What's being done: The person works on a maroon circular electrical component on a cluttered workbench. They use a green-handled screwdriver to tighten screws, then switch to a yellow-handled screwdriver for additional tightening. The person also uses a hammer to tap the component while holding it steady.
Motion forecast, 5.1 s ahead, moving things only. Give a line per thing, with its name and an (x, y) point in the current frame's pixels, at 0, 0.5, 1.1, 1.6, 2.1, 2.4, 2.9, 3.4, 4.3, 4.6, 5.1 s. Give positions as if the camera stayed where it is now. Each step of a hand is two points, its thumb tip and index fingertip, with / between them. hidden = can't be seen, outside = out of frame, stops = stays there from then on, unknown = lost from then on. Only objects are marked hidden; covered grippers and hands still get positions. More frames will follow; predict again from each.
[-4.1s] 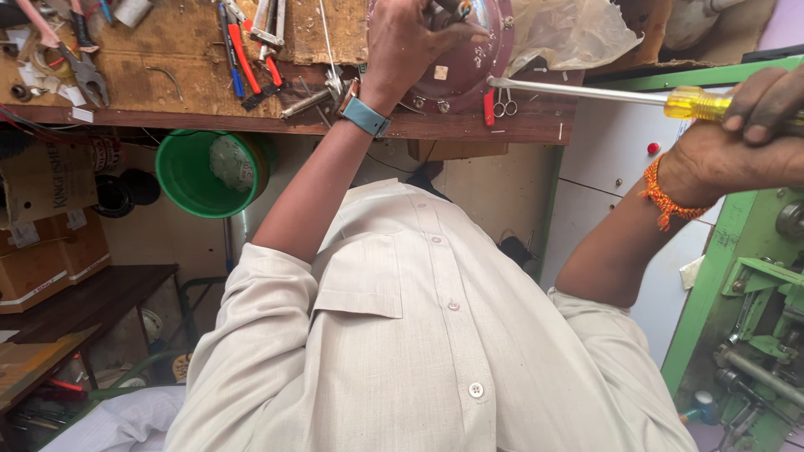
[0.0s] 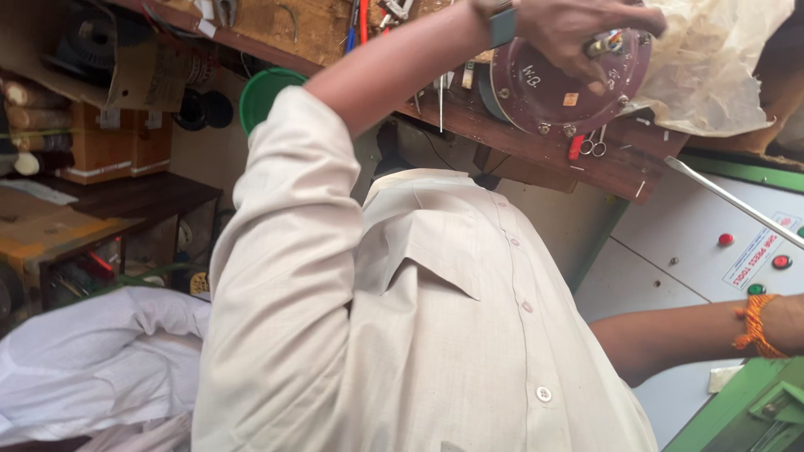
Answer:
maroon circular motor housing: (572, 63) (602, 40) (579, 47) (571, 45) (574, 44) (574, 46) (581, 55) (577, 75) (577, 71) (574, 83) (586, 48)
yellow-handled screwdriver: hidden hidden (786, 174) (799, 151) (780, 125) (769, 104) outside (737, 221) (776, 135) outside (771, 159)
left hand: (592, 92)/(661, 28) (645, 38)/outside (579, 95)/(609, 72) (607, 102)/(626, 82) (613, 103)/(627, 82) (615, 104)/(630, 79) (618, 77)/(652, 3) (601, 83)/(619, 27) (601, 87)/(626, 16) (590, 103)/(611, 47) (621, 41)/outside

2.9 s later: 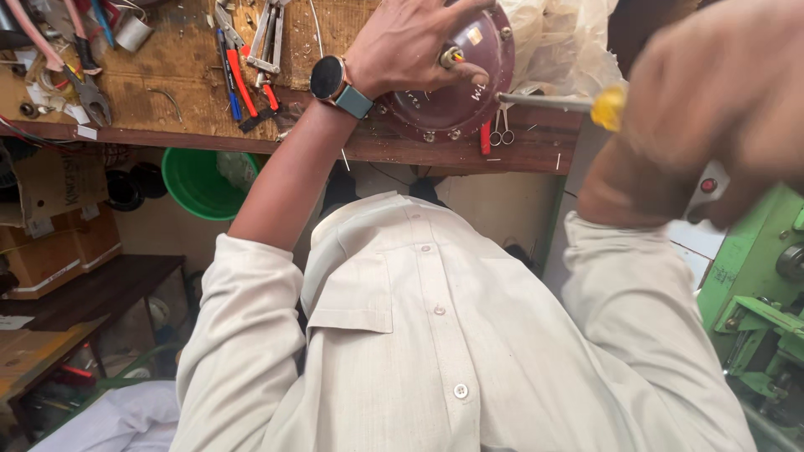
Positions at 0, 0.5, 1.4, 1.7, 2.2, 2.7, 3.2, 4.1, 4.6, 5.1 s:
maroon circular motor housing: (445, 69) (446, 90) (447, 84) (449, 95) (444, 63) (449, 62) (441, 68) (431, 63) (431, 63) (447, 71)
yellow-handled screwdriver: (595, 107) (615, 198) (609, 128) (646, 129) (621, 140) (660, 189) (652, 155) (604, 168) (590, 176) (572, 166)
left hand: (483, 82)/(493, 4) (470, 91)/(469, 35) (474, 93)/(472, 24) (468, 110)/(470, 53) (475, 49)/outside (476, 50)/(463, 24) (468, 65)/(464, 35) (474, 124)/(479, 110) (471, 124)/(477, 110) (474, 84)/(471, 23)
right hand: (701, 209)/(693, 197) (737, 295)/(742, 272) (719, 213)/(741, 185) (757, 222)/(768, 193) (683, 253)/(712, 239) outside/(773, 243) outside/(761, 201) (687, 239)/(705, 234) (709, 267)/(711, 248) (704, 295)/(705, 253)

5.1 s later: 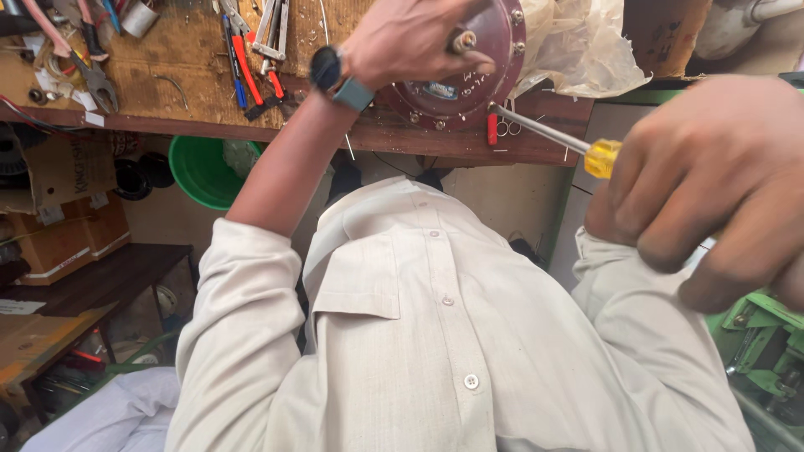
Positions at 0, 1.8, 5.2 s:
maroon circular motor housing: (455, 56) (478, 65) (470, 61)
yellow-handled screwdriver: (584, 149) (684, 187) (661, 196)
left hand: (482, 69)/(480, 6) (499, 56)/(483, 49) (485, 48)/(468, 41)
right hand: (720, 283)/(722, 240) outside/(793, 249) (789, 280)/(745, 269)

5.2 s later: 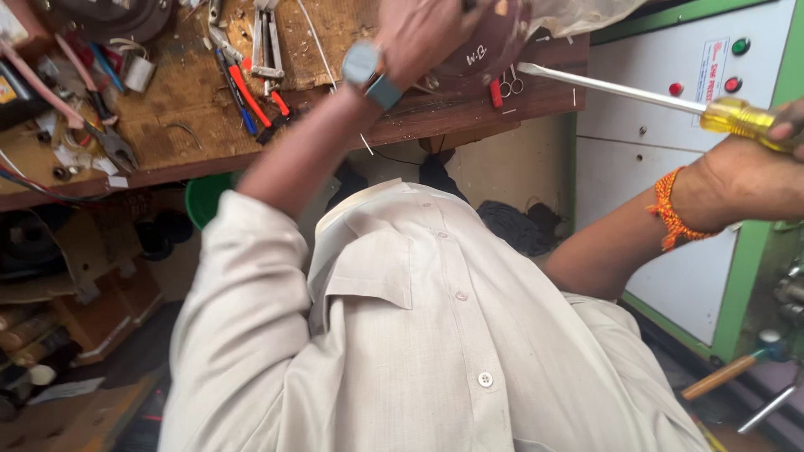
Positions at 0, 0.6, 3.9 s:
yellow-handled screwdriver: (691, 108) (652, 75) (631, 107)
left hand: (475, 10)/(455, 9) outside (489, 33)/(454, 6)
right hand: outside/(802, 154) outside/(780, 98) (753, 213)/(769, 185)

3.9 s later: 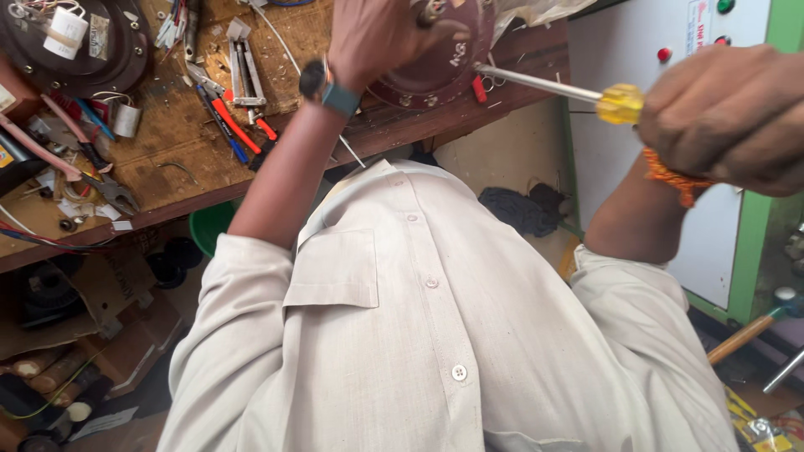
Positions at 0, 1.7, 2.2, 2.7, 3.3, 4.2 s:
maroon circular motor housing: (425, 44) (440, 48) (431, 36) (422, 24) (405, 18) (416, 13)
yellow-handled screwdriver: (597, 98) (610, 77) (633, 122) (566, 46) outside outside
left hand: (457, 32)/(420, 9) (453, 41)/(441, 1) unknown
right hand: (722, 193)/(739, 160) (748, 186)/(747, 137) outside/(780, 195) unknown

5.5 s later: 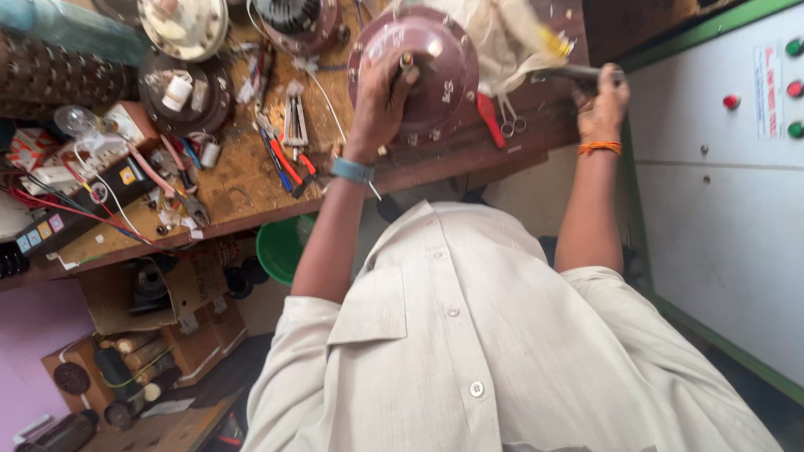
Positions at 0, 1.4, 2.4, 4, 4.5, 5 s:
maroon circular motor housing: (413, 75) (407, 76) (416, 82) (414, 78) (432, 85) hidden
dark metal hammer: (574, 75) (505, 121) (572, 142) (598, 138) (591, 131) (547, 87)
left hand: (417, 68)/(426, 56) (415, 70)/(421, 56) (405, 90)/(428, 40) (437, 78)/outside (459, 83)/(445, 11) unknown
right hand: (617, 36)/(618, 34) (540, 113)/(558, 108) (593, 140)/(610, 142) (631, 134)/(628, 131) (614, 121)/(641, 125) (557, 71)/(605, 53)

